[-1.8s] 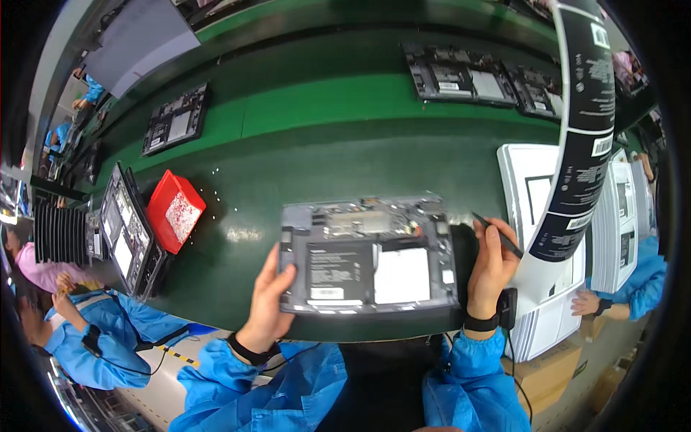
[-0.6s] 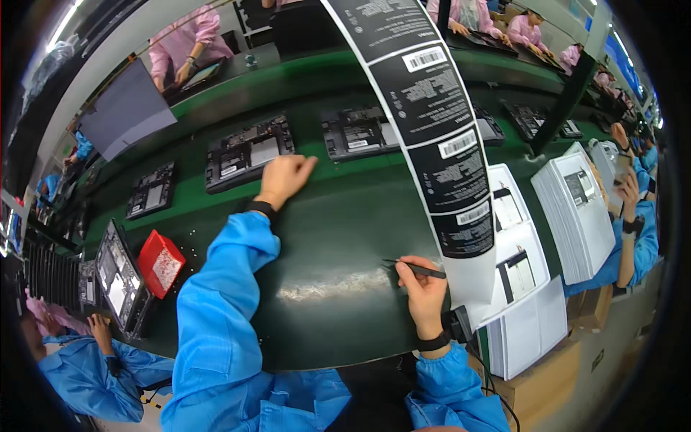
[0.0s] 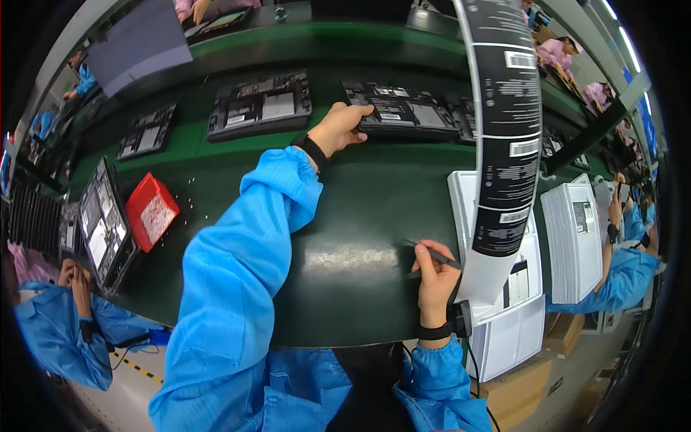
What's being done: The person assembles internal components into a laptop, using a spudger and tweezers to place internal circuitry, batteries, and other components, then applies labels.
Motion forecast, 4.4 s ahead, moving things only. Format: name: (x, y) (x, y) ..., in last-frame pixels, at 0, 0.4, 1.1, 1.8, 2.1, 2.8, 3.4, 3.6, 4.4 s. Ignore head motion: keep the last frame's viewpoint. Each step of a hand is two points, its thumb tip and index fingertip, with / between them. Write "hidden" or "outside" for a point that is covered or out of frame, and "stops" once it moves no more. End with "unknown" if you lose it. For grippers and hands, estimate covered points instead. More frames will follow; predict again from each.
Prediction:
black tweezers: (435, 255) (453, 253) (401, 289) (392, 295) (390, 296) (391, 294) (388, 297) (393, 295) (401, 294)
open laptop chassis with battery: (402, 110) (336, 247) (347, 313) stops
left hand: (376, 107)/(367, 110) (289, 261)/(288, 246) (347, 287)/(349, 279) (341, 292)/(345, 280) (342, 292)/(347, 280) (342, 291)/(345, 280) (344, 289)/(344, 279) (346, 290)/(346, 279) (254, 238)/(253, 230)
right hand: (419, 249)/(422, 243) (441, 252)/(440, 243) (382, 287)/(388, 275) (369, 292)/(374, 281) (367, 295)/(371, 283) (368, 292)/(372, 281) (366, 291)/(371, 281) (371, 291)/(375, 282) (380, 290)/(384, 282)

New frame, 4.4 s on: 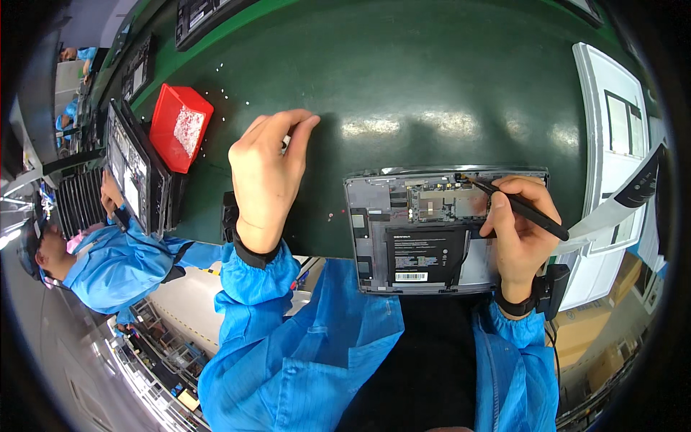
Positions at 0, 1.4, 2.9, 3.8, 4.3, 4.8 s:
left hand: (309, 123)/(306, 113) (447, 191)/(452, 178) (429, 205)/(455, 177) (425, 209)/(448, 181) (427, 208)/(452, 183) (429, 208)/(457, 182)
right hand: (494, 196)/(500, 185) (492, 193)/(496, 182) (495, 190)/(499, 180) (478, 199)/(484, 184) (486, 195)/(493, 185) (492, 194)/(498, 185)

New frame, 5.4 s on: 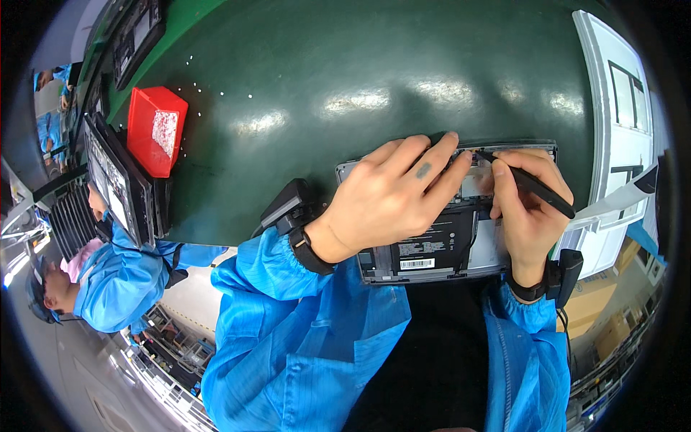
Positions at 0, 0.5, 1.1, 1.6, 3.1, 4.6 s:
black tweezers: (528, 183) (525, 187) (547, 162) (566, 40) (590, 159) (511, 184)
open laptop chassis with battery: (449, 214) (455, 213) (456, 205) (225, 7) (151, 35) (151, 35)
open laptop chassis with battery: hidden hidden hidden hidden (434, 101) (436, 215)
left hand: (430, 182)/(460, 154) (366, 169)/(377, 145) (379, 232)/(352, 169) (167, 68)/(162, 46) (397, 2)/outside (432, 170)/(440, 153)
right hand: (496, 167)/(501, 157) (489, 175)/(496, 158) (517, 153)/(520, 142) (557, 22)/(538, 17) (563, 143)/(570, 146) (480, 179)/(487, 159)

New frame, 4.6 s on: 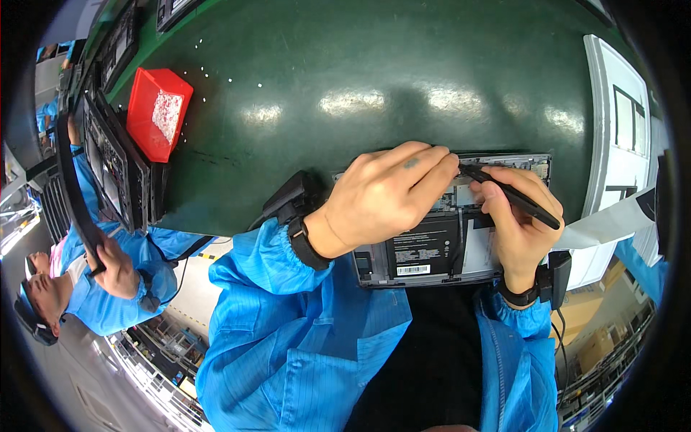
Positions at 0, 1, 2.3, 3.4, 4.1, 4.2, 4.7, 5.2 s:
black tweezers: (512, 195) (521, 194) (519, 189) (510, 192) (531, 202) (560, 210) (605, 132) outside
open laptop chassis with battery: (445, 220) (445, 223) (451, 220) (446, 220) (439, 214) (444, 220) (423, 141) outside
left hand: (437, 176)/(447, 160) (433, 180)/(444, 164) (442, 178)/(448, 165) (425, 195)/(449, 169) (330, 177)/(326, 153) (323, 206)/(314, 183) (321, 177)/(319, 123) outside
right hand: (482, 188)/(491, 170) (495, 190)/(500, 173) (494, 179)/(494, 164) (482, 184)/(488, 168) (515, 191)/(522, 179) (536, 193)/(543, 182) (605, 118)/(591, 96) outside

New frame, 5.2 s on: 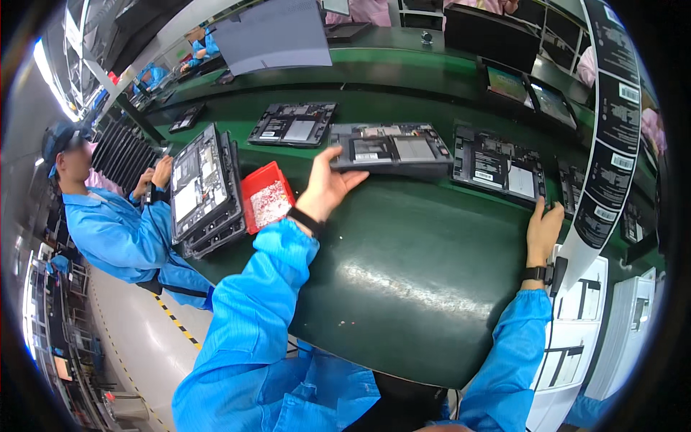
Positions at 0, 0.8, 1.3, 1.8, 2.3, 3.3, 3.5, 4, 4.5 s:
black tweezers: (546, 207) (550, 223) (546, 335) (512, 366) (476, 363) (477, 351) (474, 352) stops
open laptop chassis with battery: (391, 149) (359, 175) stops
open laptop chassis with battery: (499, 164) (492, 167) (486, 260) (434, 328) (434, 346) (426, 339) stops
left hand: (336, 145)/(349, 147) (454, 176)/(431, 153) (409, 266)/(409, 241) (447, 298)/(457, 280) (433, 331)/(441, 323) (423, 336)/(437, 327) stops
right hand: (542, 198)/(552, 205) (528, 208)/(537, 226) (529, 317)/(532, 335) (527, 360)/(500, 360) (457, 358)/(468, 345) (462, 351)/(471, 339) (460, 352)/(469, 339) (458, 352)/(466, 339) (454, 350)/(464, 338)

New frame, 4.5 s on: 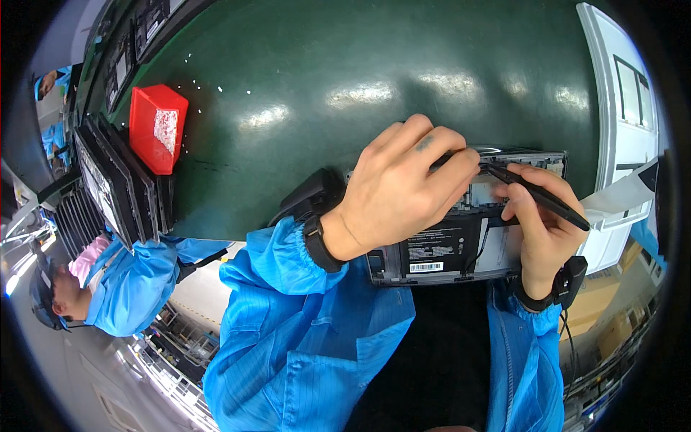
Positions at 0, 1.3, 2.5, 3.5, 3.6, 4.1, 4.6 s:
left hand: (460, 172)/(469, 158) (446, 174)/(461, 164) (462, 174)/(469, 161) (461, 166)/(458, 155) (458, 165)/(457, 153) (450, 191)/(476, 166) (446, 195)/(473, 173)
right hand: (510, 191)/(519, 168) (517, 190)/(527, 172) (520, 177)/(524, 161) (512, 174)/(516, 159) (511, 174)/(516, 158) (510, 174)/(517, 159) (510, 186)/(518, 168)

